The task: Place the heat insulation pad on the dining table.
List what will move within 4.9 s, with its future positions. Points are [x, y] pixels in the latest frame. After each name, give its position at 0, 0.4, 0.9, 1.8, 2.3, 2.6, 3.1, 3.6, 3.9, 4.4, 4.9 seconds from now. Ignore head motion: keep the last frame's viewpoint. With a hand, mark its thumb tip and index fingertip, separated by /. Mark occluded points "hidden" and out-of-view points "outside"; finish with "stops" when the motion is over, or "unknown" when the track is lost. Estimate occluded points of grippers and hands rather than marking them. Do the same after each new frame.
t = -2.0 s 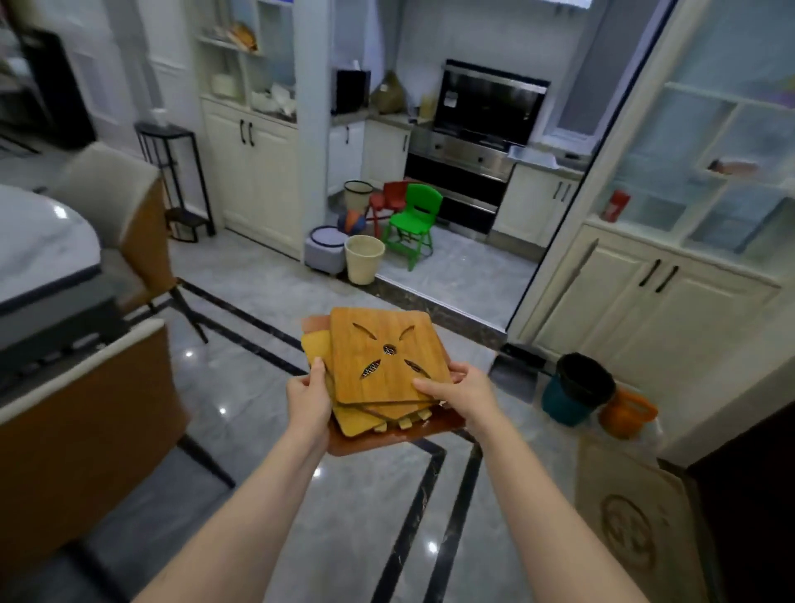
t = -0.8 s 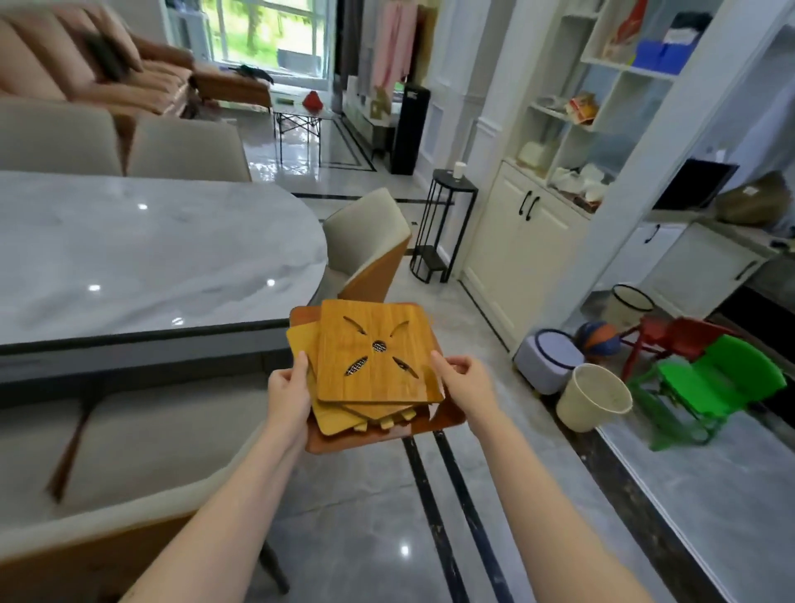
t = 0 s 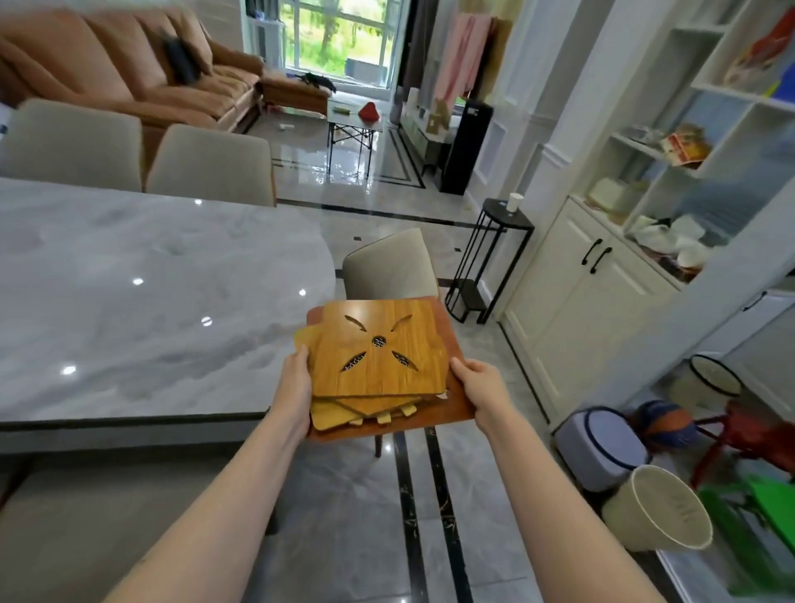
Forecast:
square wooden trivet with petal cutouts: [379, 343] [439, 273] [432, 211] [345, 195] [325, 213] [305, 221] [277, 235] [260, 246] [259, 247] [259, 250] [255, 257]
reddish-brown slotted rectangular mat: [420, 412] [506, 275] [502, 185] [409, 122] [370, 147] [345, 156] [335, 225] [321, 250] [320, 252] [322, 243] [314, 247]
round smiley-face wooden trivet: hidden [493, 270] [479, 189] [353, 162] [327, 180] [311, 191] [285, 207] [263, 212] [261, 213] [261, 215] [253, 219]
sunburst bamboo slat trivet: [384, 414] [476, 310] [476, 223] [378, 194] [363, 216] [339, 211] [326, 234] [303, 236] [303, 238] [301, 240] [295, 243]
octagonal wooden trivet with mesh center: [371, 404] [449, 316] [453, 230] [366, 202] [345, 215] [328, 223] [304, 234] [281, 239] [280, 240] [279, 242] [273, 247]
yellow square trivet with mesh center: [328, 413] [425, 330] [444, 262] [382, 232] [366, 243] [348, 250] [327, 263] [312, 267] [311, 269] [311, 270] [308, 274]
left hand: [304, 341]/[326, 348] [430, 270]/[415, 290] [435, 216]/[418, 234] [358, 195]/[347, 213] [338, 208]/[326, 231] [318, 218]/[307, 237] [293, 234]/[282, 252] [275, 241]/[266, 263] [274, 243]/[264, 264] [274, 244]/[264, 266] [269, 250]/[258, 272]
right hand: [453, 359]/[446, 365] [509, 259]/[503, 263] [496, 174]/[491, 184] [376, 139]/[376, 142] [342, 169]/[341, 173] [323, 179]/[325, 185] [305, 227]/[308, 232] [298, 245]/[301, 248] [299, 248]/[302, 249] [293, 251]/[281, 245] [318, 278]/[282, 273]

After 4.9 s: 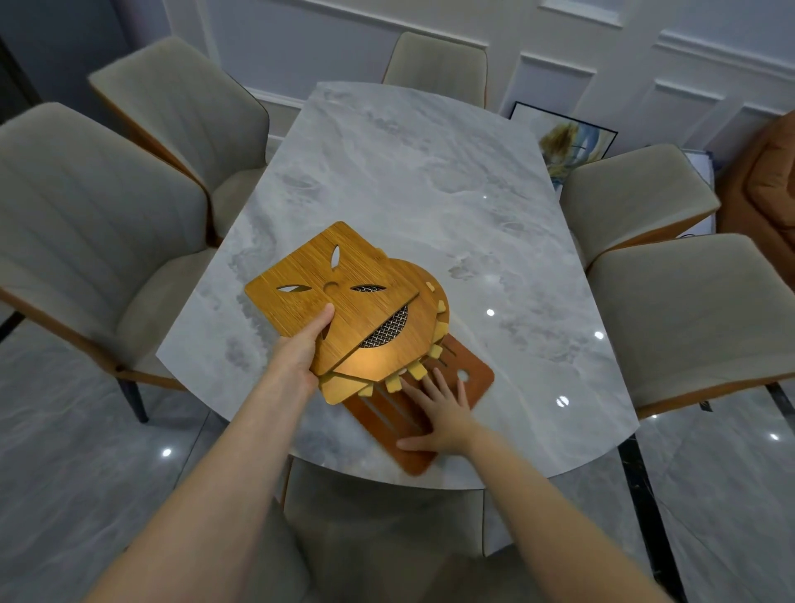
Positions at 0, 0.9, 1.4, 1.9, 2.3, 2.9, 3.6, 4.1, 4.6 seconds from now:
square wooden trivet with petal cutouts: [332, 291] [329, 292] [333, 298] [386, 306] [581, 372] outside outside outside [786, 210]
reddish-brown slotted rectangular mat: [412, 403] [396, 405] [400, 403] [471, 358] stops
round smiley-face wooden trivet: [424, 285] [418, 285] [421, 292] [483, 315] [690, 410] outside outside outside outside
sunburst bamboo slat trivet: [417, 368] [412, 369] [414, 376] [464, 400] [658, 503] outside outside outside outside
octagonal wooden trivet with mesh center: [383, 326] [378, 326] [382, 334] [434, 350] [624, 437] outside outside outside outside
yellow square trivet with mesh center: [340, 389] [336, 388] [339, 394] [382, 407] [553, 481] outside outside outside outside
left hand: [339, 304]/[327, 309] [335, 306]/[322, 310] [340, 312]/[327, 316] [395, 323]/[377, 326] [593, 391]/[550, 377] outside outside outside outside/[769, 228]
right hand: [396, 435]/[403, 373] [388, 442]/[384, 387] [389, 433]/[387, 380] [490, 385]/[471, 378] [717, 458]/[669, 439] outside outside outside outside

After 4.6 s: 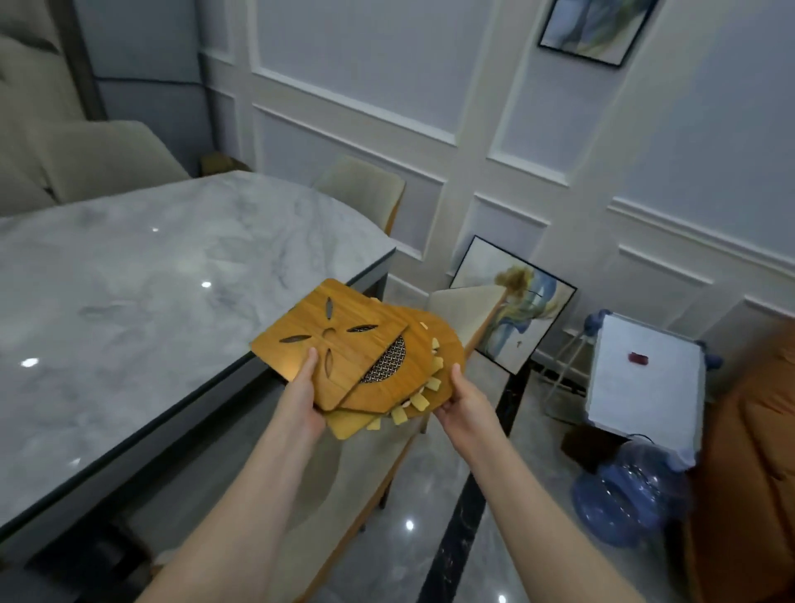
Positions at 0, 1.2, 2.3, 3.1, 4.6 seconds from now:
square wooden trivet with petal cutouts: [329, 336] [82, 344] [17, 352] [31, 349] [457, 236]
round smiley-face wooden trivet: [440, 351] [211, 328] [171, 350] [174, 347] hidden
sunburst bamboo slat trivet: [420, 397] [200, 330] hidden hidden [517, 258]
octagonal wooden trivet with mesh center: [381, 358] [148, 321] [89, 325] [103, 326] [486, 245]
yellow square trivet with mesh center: [347, 423] [173, 369] [122, 375] [134, 376] [477, 282]
left hand: [324, 347]/[323, 356] [86, 346]/[96, 354] [26, 360]/[43, 357] [40, 355]/[56, 358] [461, 242]/[454, 249]
right hand: [448, 366]/[430, 366] [239, 315]/[232, 326] [182, 368]/[169, 338] [176, 357]/[167, 338] [504, 242]/[500, 241]

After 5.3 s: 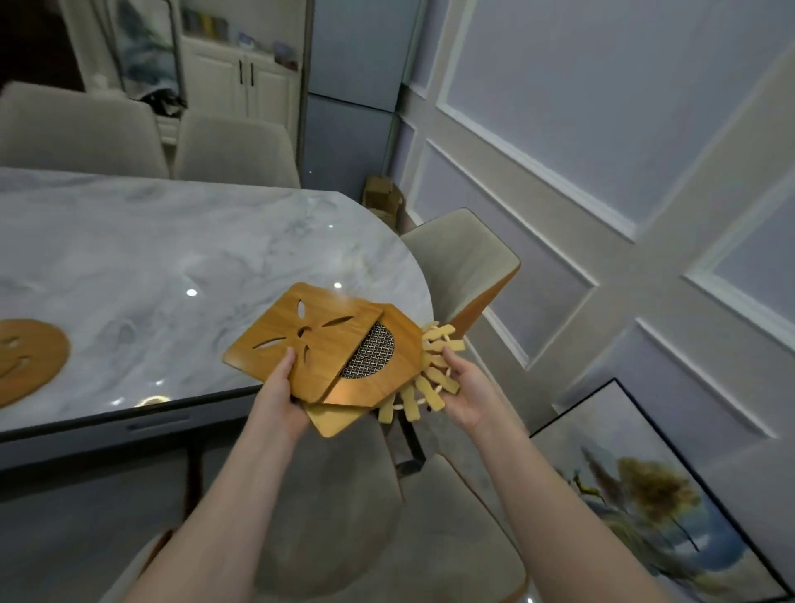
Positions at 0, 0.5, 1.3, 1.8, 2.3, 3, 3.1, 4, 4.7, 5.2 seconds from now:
square wooden trivet with petal cutouts: [304, 333] [192, 313] [129, 330] [132, 325] [138, 325] [157, 309] [177, 301] [517, 290] [561, 242] [511, 186]
sunburst bamboo slat trivet: [422, 372] [336, 328] [284, 330] [284, 323] [285, 324] [294, 325] stops
octagonal wooden trivet with mesh center: [365, 351] [262, 317] [202, 324] [203, 321] [209, 322] [227, 309] [246, 303] [557, 316] [588, 266] [526, 206]
yellow square trivet with mesh center: [333, 418] [248, 377] [198, 385] [198, 379] [203, 381] [218, 368] [233, 361] [535, 356] [571, 289] [515, 221]
left hand: [301, 344]/[306, 352] [194, 322]/[205, 327] [133, 337]/[144, 342] [137, 331]/[144, 340] [146, 333]/[152, 342] [162, 317]/[170, 327] [182, 309]/[189, 318] [521, 295]/[513, 301] [564, 243]/[564, 251] [509, 181]/[504, 191]
right hand: [440, 350]/[421, 352] [353, 306]/[336, 308] [274, 349]/[275, 326] [273, 345]/[275, 322] [274, 345]/[276, 323] [287, 317]/[286, 310] [300, 306]/[286, 318] [581, 296]/[570, 308] [589, 246]/[593, 254] [532, 186]/[528, 199]

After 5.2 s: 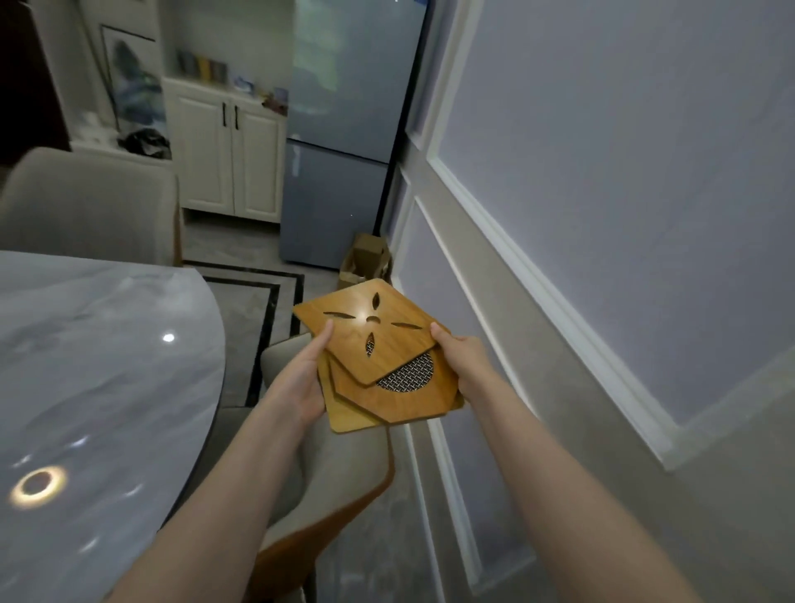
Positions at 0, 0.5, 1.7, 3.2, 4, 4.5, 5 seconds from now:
square wooden trivet with petal cutouts: [373, 323] [316, 260] [96, 384] [121, 410] [122, 429] stops
octagonal wooden trivet with mesh center: [401, 368] [342, 294] [84, 462] [109, 449] [181, 311] [223, 220] [209, 170]
yellow square trivet with mesh center: [349, 412] [322, 332] [111, 503] [144, 487] [198, 343] [237, 245] [217, 191]
left hand: [339, 323]/[352, 334] [313, 284]/[303, 281] [64, 498]/[5, 535] [92, 483]/[46, 510] [164, 326]/[146, 323] [215, 226]/[201, 229] [200, 170]/[188, 172]
right hand: [426, 324]/[430, 343] [360, 251]/[358, 265] [156, 349]/[151, 359] [176, 408]/[140, 405] [198, 292]/[201, 297] [234, 209]/[234, 215] [222, 166]/[225, 171]

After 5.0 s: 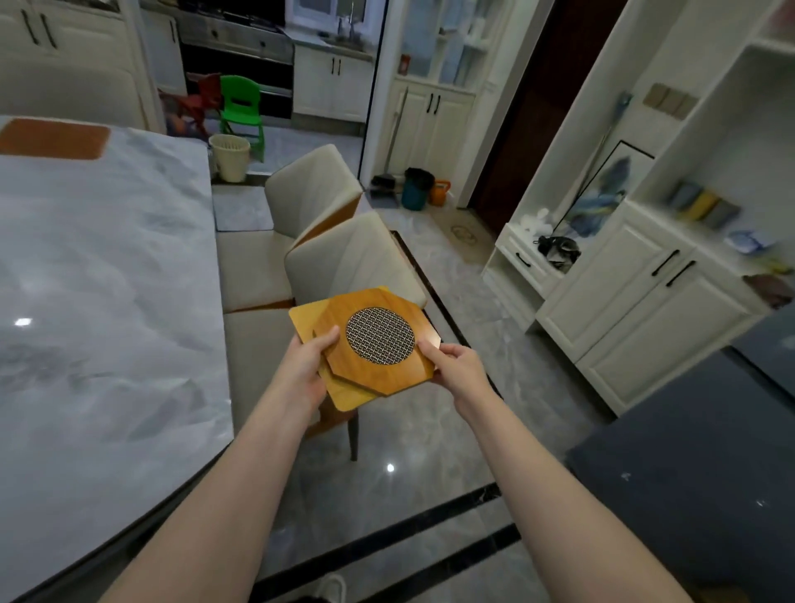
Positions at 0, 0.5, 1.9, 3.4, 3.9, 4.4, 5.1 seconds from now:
octagonal wooden trivet with mesh center: [379, 336] [442, 239] [259, 218] [159, 291] [159, 290] [161, 289] [188, 244]
yellow square trivet with mesh center: [338, 375] [413, 266] [269, 260] [211, 342] [204, 341] [202, 349] [202, 276]
left hand: [342, 330]/[335, 319] [416, 232]/[409, 230] [229, 242]/[224, 249] [219, 361]/[204, 375] [209, 360]/[195, 374] [209, 368]/[195, 382] [197, 294]/[184, 303]
right hand: [418, 342]/[423, 350] [467, 248]/[468, 258] [274, 206]/[274, 212] [167, 280]/[186, 271] [188, 304]/[151, 305] [192, 304]/[157, 304] [193, 230]/[193, 252]

